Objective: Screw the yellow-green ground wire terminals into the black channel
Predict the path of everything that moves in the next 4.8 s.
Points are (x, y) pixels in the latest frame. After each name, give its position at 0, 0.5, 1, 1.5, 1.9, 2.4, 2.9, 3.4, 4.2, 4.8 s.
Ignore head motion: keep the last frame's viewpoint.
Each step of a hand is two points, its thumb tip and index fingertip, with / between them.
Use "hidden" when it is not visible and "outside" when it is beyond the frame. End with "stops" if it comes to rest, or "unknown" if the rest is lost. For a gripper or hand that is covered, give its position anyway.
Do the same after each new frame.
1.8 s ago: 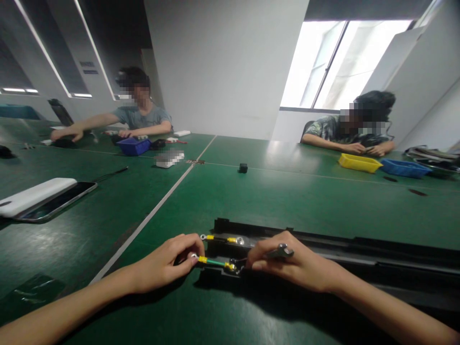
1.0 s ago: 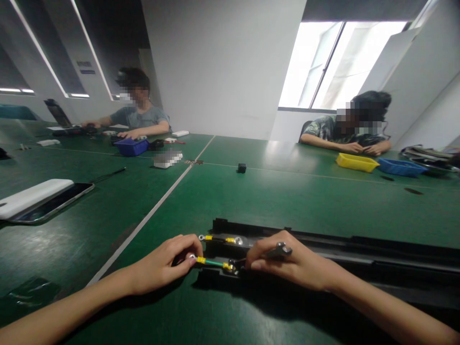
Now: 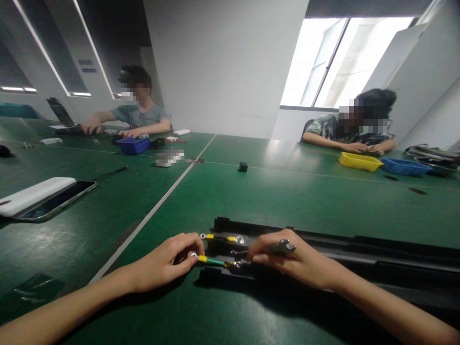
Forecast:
right hand: (254, 259)/(251, 265) (253, 249)/(255, 262) (252, 253)/(253, 263) (251, 258)/(251, 263) (254, 253)/(253, 266) (254, 249)/(250, 258) (254, 252)/(251, 262) stops

